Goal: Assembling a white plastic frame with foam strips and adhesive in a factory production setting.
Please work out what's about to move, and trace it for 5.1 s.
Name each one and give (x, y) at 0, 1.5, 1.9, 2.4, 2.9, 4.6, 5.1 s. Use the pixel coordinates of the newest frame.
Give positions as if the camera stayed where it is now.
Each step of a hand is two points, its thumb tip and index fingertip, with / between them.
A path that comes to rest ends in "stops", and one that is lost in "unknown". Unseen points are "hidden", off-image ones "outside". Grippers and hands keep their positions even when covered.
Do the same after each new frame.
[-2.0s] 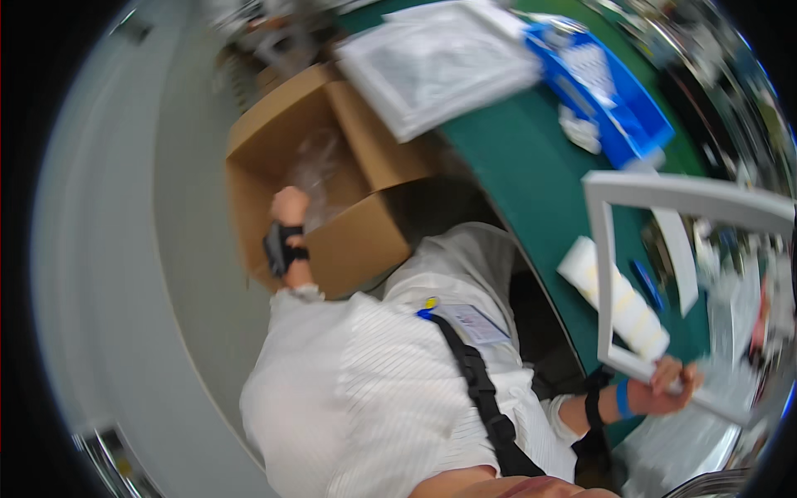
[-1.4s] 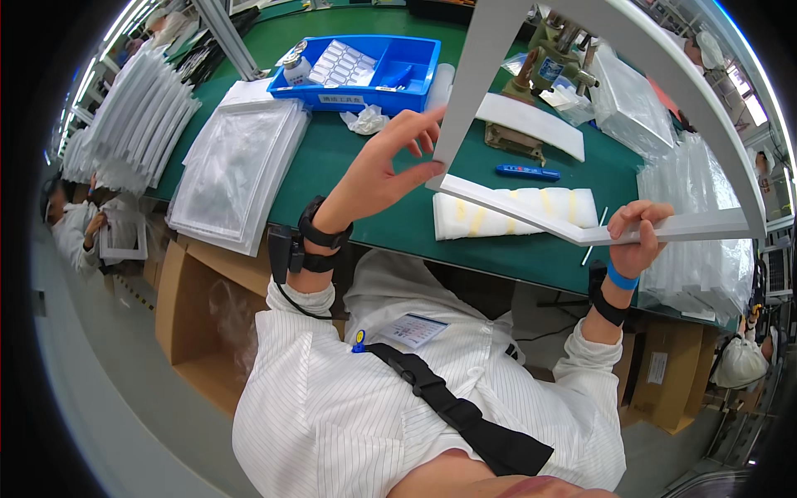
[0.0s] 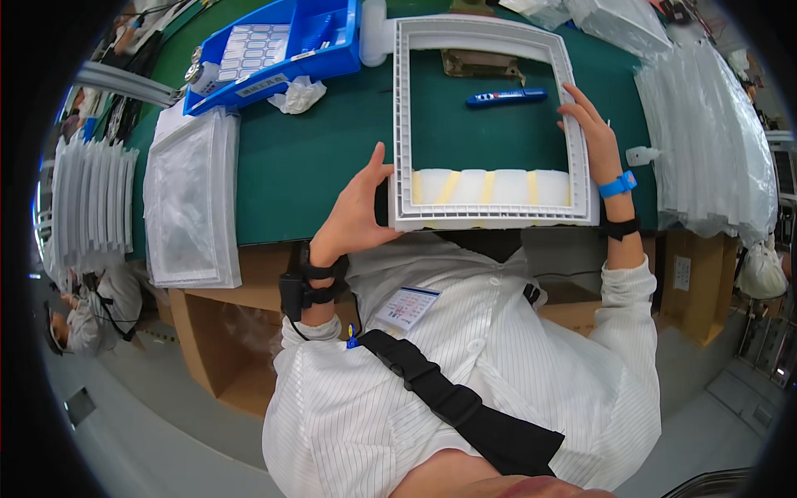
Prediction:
white rectangular plastic frame: (489, 124) (472, 124) (476, 122) stops
thin silver rod of stacked magnets: (609, 126) (599, 145) (600, 154) (607, 166) (548, 70) (378, 64) (378, 62)
blue pen-shaped tester: (506, 97) (506, 97) (506, 97) (506, 97) (506, 97) (506, 60) (503, 60)
left hand: (401, 224)/(377, 142) (397, 231)/(385, 168) (397, 225)/(392, 169) (388, 193)/(387, 134) (532, 57)/(549, 46) (446, 63)/(454, 54) (451, 63)/(456, 56)
right hand: (568, 122)/(563, 110) (590, 168)/(589, 158) (595, 174)/(598, 164) (610, 183)/(616, 168) (571, 119)/(569, 92) (517, 61)/(499, 45) (513, 63)/(497, 49)

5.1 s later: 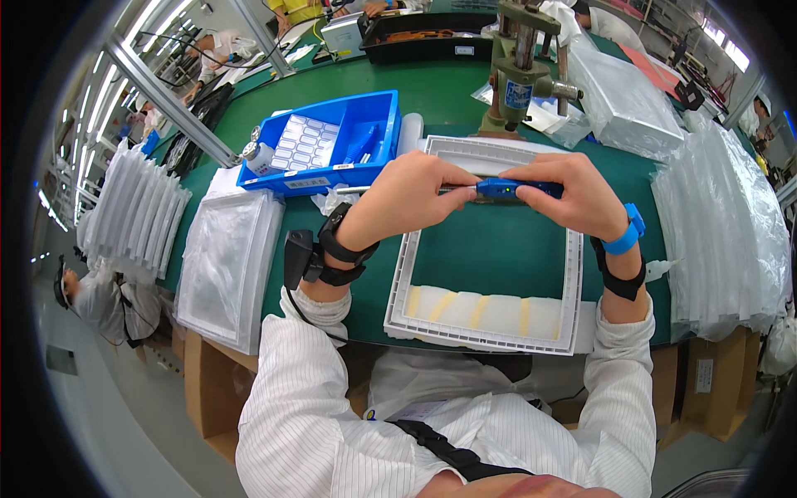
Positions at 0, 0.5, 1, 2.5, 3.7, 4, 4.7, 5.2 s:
thin silver rod of stacked magnets: (405, 188) (455, 240) (505, 174) (542, 278) (659, 190) (655, 188) (552, 181) (541, 189)
blue pen-shaped tester: (518, 189) (499, 238) stops
left hand: (469, 194)/(475, 186) (485, 205)/(502, 209) (469, 176)/(497, 158) (473, 202)/(484, 195) (506, 149)/(497, 143) (502, 148)/(503, 141) (499, 172)/(520, 144) (510, 185)/(523, 162)
right hand: (524, 194)/(512, 180) (511, 239)/(499, 227) (524, 188)/(513, 172) (529, 291)/(526, 282) (670, 169)/(639, 151) (666, 164)/(636, 147) (536, 180)/(533, 163) (534, 186)/(528, 172)

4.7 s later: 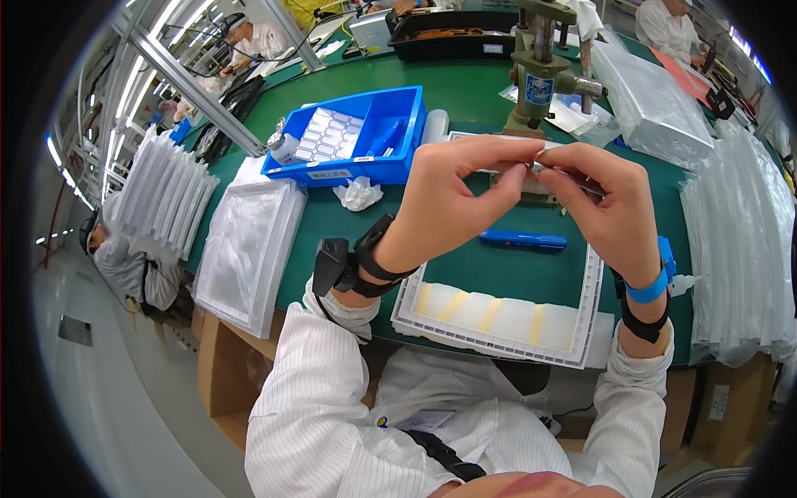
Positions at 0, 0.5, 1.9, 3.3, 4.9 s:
thin silver rod of stacked magnets: (567, 178) (554, 187) (591, 206) (572, 192) (593, 192)
left hand: (512, 167)/(534, 138) (523, 181)/(536, 157) (530, 180)/(540, 159) (412, 193)/(420, 184) (418, 208)/(419, 203)
right hand: (550, 176)/(547, 159) (548, 184)/(541, 168) (551, 184)/(543, 165) (559, 176)/(555, 164) (572, 181)/(564, 162)

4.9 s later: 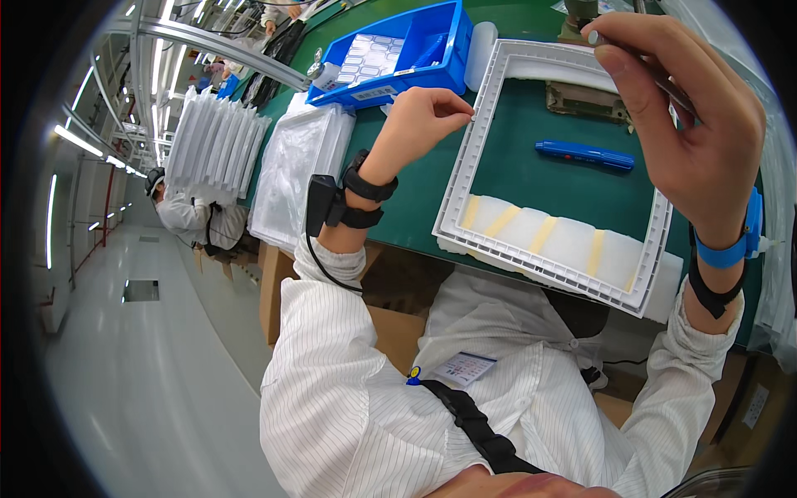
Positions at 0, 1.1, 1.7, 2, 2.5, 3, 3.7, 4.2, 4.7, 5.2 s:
thin silver rod of stacked magnets: (648, 75) (627, 73) (629, 88) (639, 85) (613, 90) hidden hidden hidden hidden hidden
left hand: (465, 118)/(467, 114) (474, 121)/(477, 116) (468, 128)/(475, 114) (479, 128)/(481, 132) (485, 124)/(483, 128) (459, 191)/(475, 163) (509, 339)/(523, 327) (519, 329)/(528, 318) stops
right hand: (618, 60)/(601, 34) (604, 62)/(587, 47) (623, 93)/(610, 81) (633, 92)/(625, 76) (604, 88)/(599, 73) (579, 231)/(572, 215) (517, 338)/(517, 333) (522, 326)/(521, 320) (519, 326)/(520, 321) (516, 332)/(518, 326)

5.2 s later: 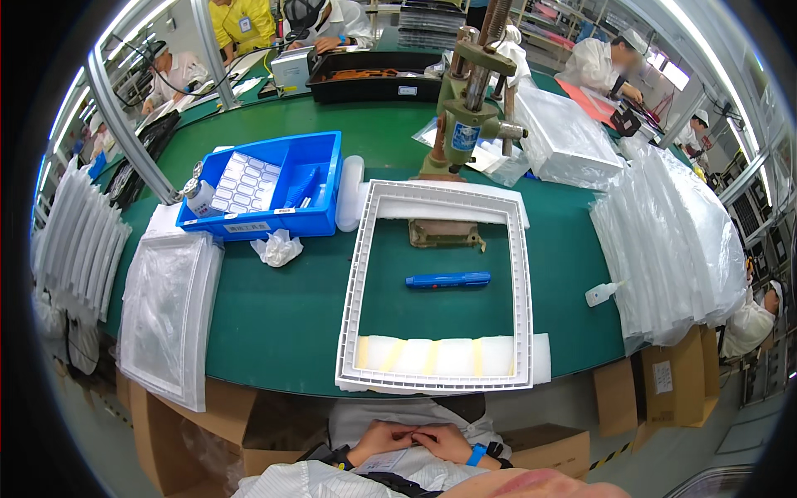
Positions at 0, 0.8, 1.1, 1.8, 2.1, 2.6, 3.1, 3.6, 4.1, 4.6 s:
left hand: (412, 438)/(415, 426) (403, 436)/(405, 430) (425, 416)/(435, 407) (421, 383)/(430, 377) (423, 386)/(433, 379) (414, 393)/(433, 380) (428, 396)/(441, 381) (418, 435)/(428, 421) (409, 443)/(413, 433) (414, 444)/(421, 432)

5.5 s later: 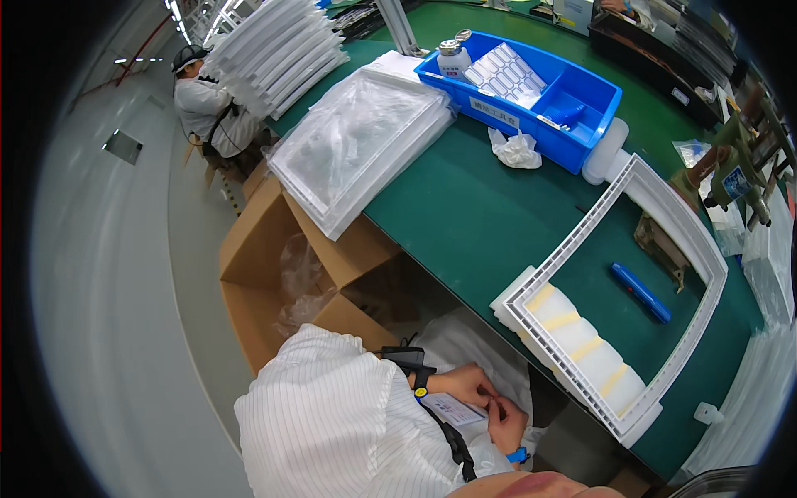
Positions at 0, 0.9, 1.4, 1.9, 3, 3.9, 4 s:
left hand: (485, 403)/(496, 398) (483, 403)/(493, 398) (484, 400)/(490, 396) (480, 392)/(485, 390) (660, 347)/(666, 342) (678, 335)/(685, 340) (677, 336)/(684, 341)

